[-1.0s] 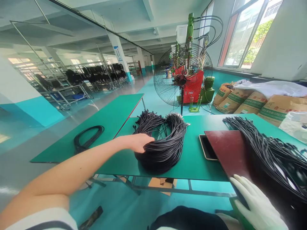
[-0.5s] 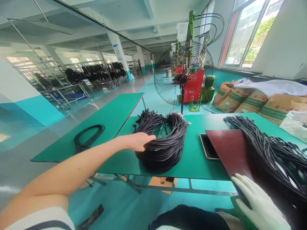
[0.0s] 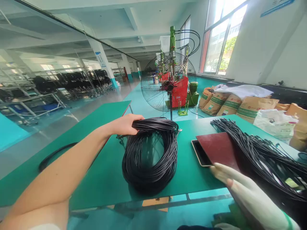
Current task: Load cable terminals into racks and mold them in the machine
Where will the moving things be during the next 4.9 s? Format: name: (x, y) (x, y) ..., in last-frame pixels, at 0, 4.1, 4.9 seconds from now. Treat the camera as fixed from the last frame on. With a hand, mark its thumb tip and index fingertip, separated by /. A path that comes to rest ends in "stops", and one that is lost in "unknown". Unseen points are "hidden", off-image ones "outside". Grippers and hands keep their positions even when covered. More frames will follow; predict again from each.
large bundle of black cables with metal terminals: (153, 125) (265, 221) outside

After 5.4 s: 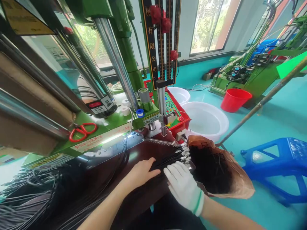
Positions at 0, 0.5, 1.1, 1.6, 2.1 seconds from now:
left hand: (159, 170)/(155, 163) (156, 162)/(154, 161) (157, 170)/(155, 161) (162, 160)/(161, 158) (163, 160)/(160, 157)
right hand: (172, 182)/(165, 171) (166, 182)/(160, 168) (169, 180)/(162, 167) (164, 187)/(157, 172) (167, 176)/(167, 169)

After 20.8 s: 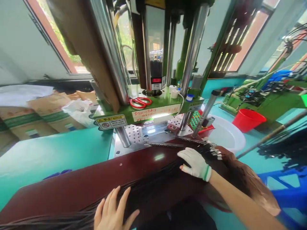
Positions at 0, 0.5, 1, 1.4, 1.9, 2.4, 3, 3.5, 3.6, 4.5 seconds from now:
large bundle of black cables with metal terminals: (144, 187) (149, 183) (166, 178) (173, 173) (200, 169) stops
small bunch of black cables with metal terminals: hidden hidden hidden hidden (194, 154) (209, 157) (213, 153) (217, 162) (220, 166) (215, 162)
right hand: (181, 166)/(178, 155) (186, 163)/(184, 155) (201, 162)/(196, 155) (204, 166)/(198, 159) (213, 158)/(203, 146) (213, 150)/(208, 146) (222, 149)/(219, 146) (225, 150)/(217, 147) (224, 155)/(215, 154) (225, 157)/(215, 151)

